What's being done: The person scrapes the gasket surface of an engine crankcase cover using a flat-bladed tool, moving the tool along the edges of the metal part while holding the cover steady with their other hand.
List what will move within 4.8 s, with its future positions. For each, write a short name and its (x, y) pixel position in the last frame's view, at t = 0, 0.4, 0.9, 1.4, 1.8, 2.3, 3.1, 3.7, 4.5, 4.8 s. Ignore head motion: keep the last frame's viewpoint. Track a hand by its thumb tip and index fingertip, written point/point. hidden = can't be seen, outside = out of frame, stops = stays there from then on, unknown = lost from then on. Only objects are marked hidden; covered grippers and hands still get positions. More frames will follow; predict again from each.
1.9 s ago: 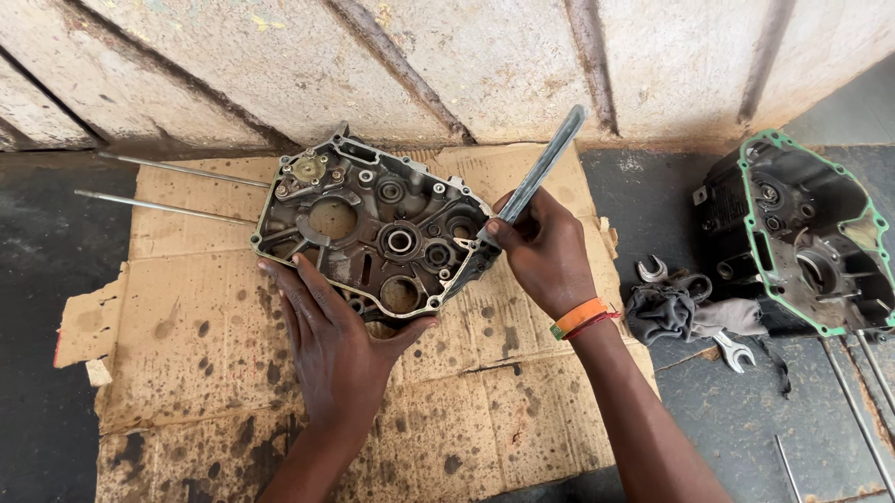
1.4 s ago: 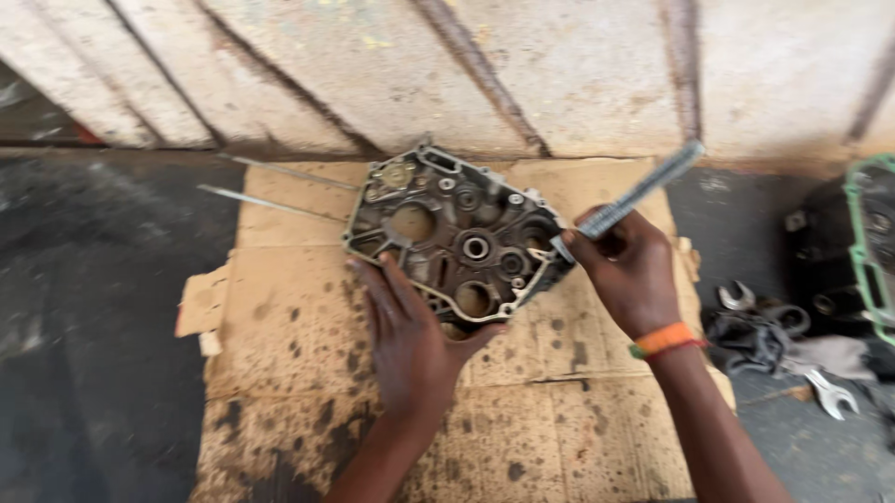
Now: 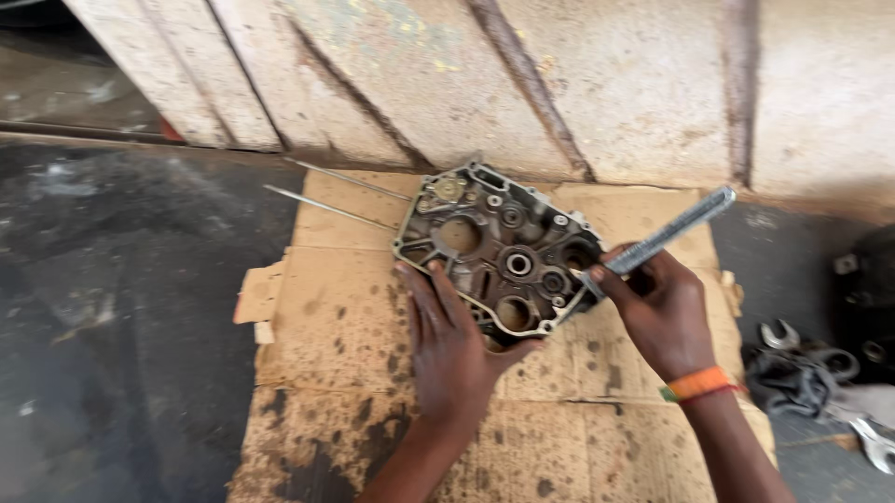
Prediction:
left hand: (542, 349)/(423, 269) (540, 348)/(423, 268) (538, 349)/(423, 270) (539, 347)/(422, 267) (537, 350)/(424, 271) (536, 351)/(422, 269) (560, 366)/(470, 285) (555, 355)/(474, 276) (496, 357)/(429, 280) (426, 414)/(382, 330)

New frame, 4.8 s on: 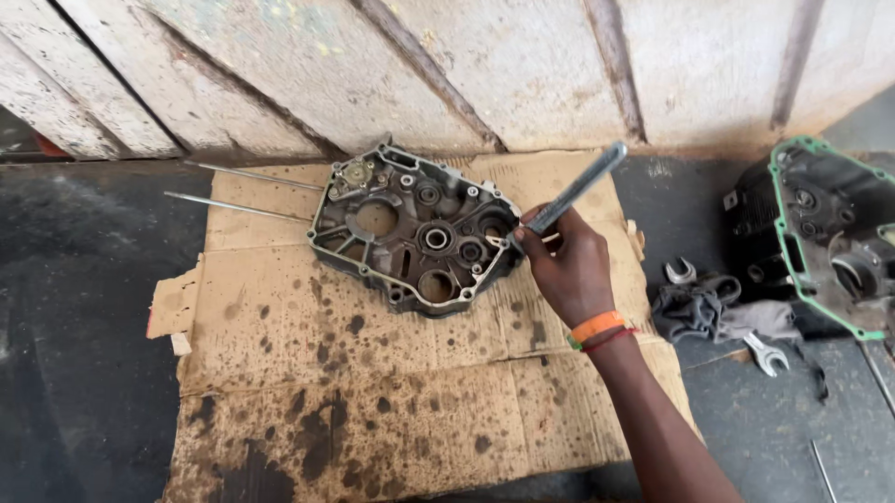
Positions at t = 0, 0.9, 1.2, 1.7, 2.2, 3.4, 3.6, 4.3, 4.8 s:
long flat metal scraper blade: (568, 196) (563, 194) (566, 194) (563, 189) (554, 190) (550, 194) (552, 194) (544, 193) (564, 188)
left hand: (360, 393)/(308, 320) (431, 319)/(344, 244) (430, 318)/(349, 239) stops
right hand: (521, 234)/(528, 222) (517, 232)/(524, 221) (518, 233)/(526, 224) (517, 227)/(525, 220) (512, 228)/(515, 220) (508, 234)/(510, 226) (509, 232)/(513, 222) (506, 242)/(508, 232) (522, 232)/(525, 226)

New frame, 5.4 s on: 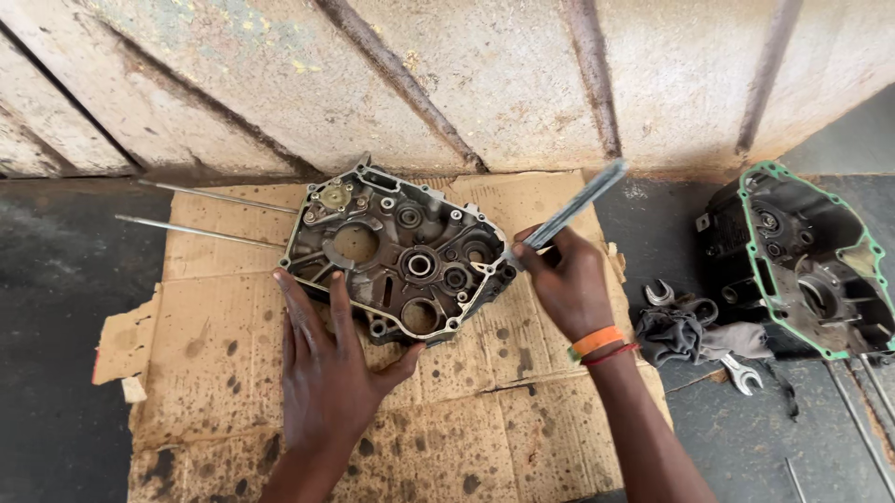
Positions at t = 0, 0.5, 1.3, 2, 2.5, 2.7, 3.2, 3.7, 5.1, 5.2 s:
long flat metal scraper blade: (566, 212) (562, 201) (542, 216) (550, 218) (536, 216) (535, 217) (534, 223) (527, 232) (535, 246) (536, 247)
right hand: (518, 252)/(526, 249) (517, 244)/(521, 235) (492, 257)/(495, 245) (503, 263)/(505, 253) (490, 265)/(497, 256) (492, 267)/(497, 257) (497, 270)/(499, 260) (482, 280)/(484, 267) (487, 291)/(489, 281) (481, 291)/(486, 283)

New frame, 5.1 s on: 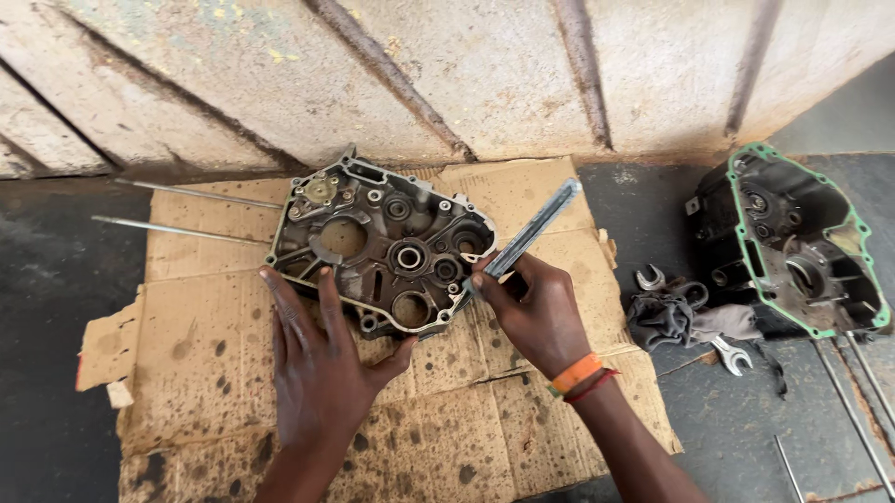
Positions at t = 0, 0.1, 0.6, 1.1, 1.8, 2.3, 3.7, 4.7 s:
long flat metal scraper blade: (526, 235) (526, 235) (526, 233) (516, 232) (511, 243) (498, 239) (498, 243) (499, 249)
right hand: (478, 281)/(480, 271) (473, 281)/(477, 273) (476, 279)/(477, 269) (470, 281)/(475, 276) (460, 300)/(462, 283) (457, 296)/(458, 280) (451, 291)/(454, 279) (451, 303)/(453, 288)

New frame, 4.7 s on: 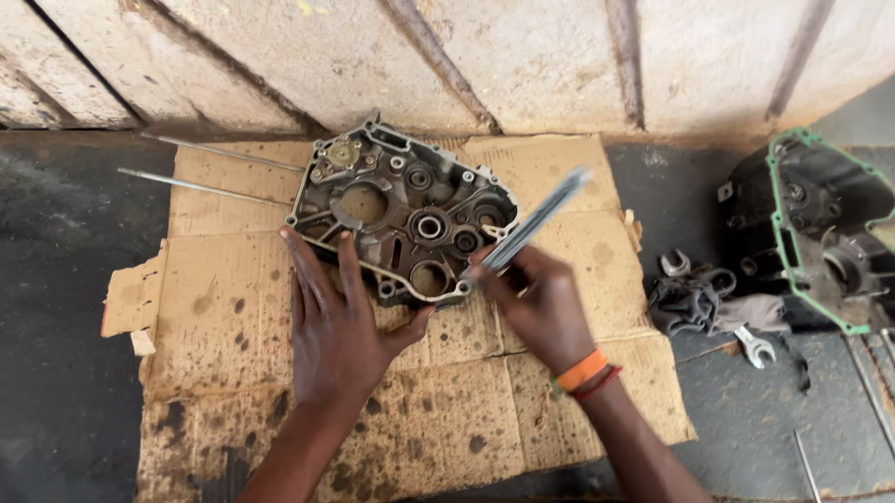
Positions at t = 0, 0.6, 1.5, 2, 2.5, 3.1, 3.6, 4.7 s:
right hand: (475, 276)/(477, 262) (469, 276)/(472, 266) (467, 278)/(469, 262) (468, 290)/(472, 279) (472, 283)/(472, 270) (478, 273)/(478, 261) (479, 277)/(480, 261) (470, 286)/(471, 268)

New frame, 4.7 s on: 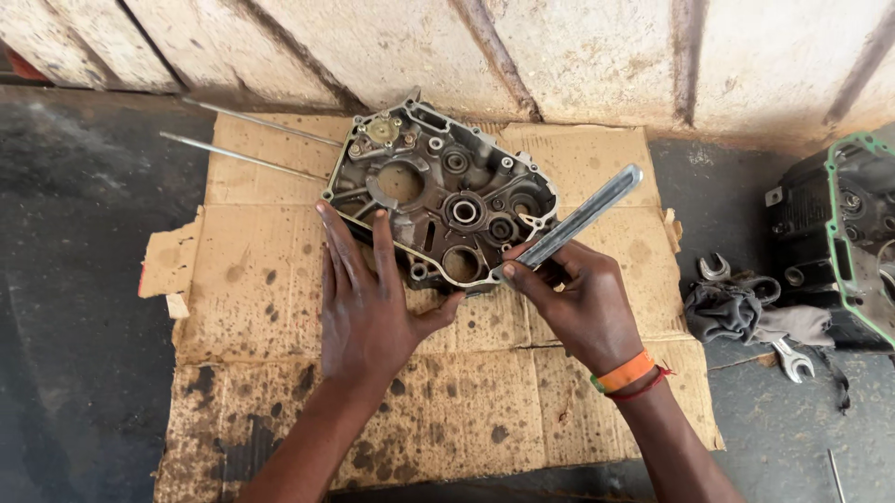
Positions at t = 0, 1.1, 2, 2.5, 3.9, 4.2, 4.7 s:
long flat metal scraper blade: (569, 224) (580, 230) (570, 227) (580, 235) (595, 219) (568, 225) (551, 228)
right hand: (509, 274)/(510, 257) (516, 279)/(515, 262) (505, 272)/(508, 256) (506, 266)/(511, 249) (526, 265)/(526, 259) (513, 268)/(515, 256) (516, 265)/(513, 264)

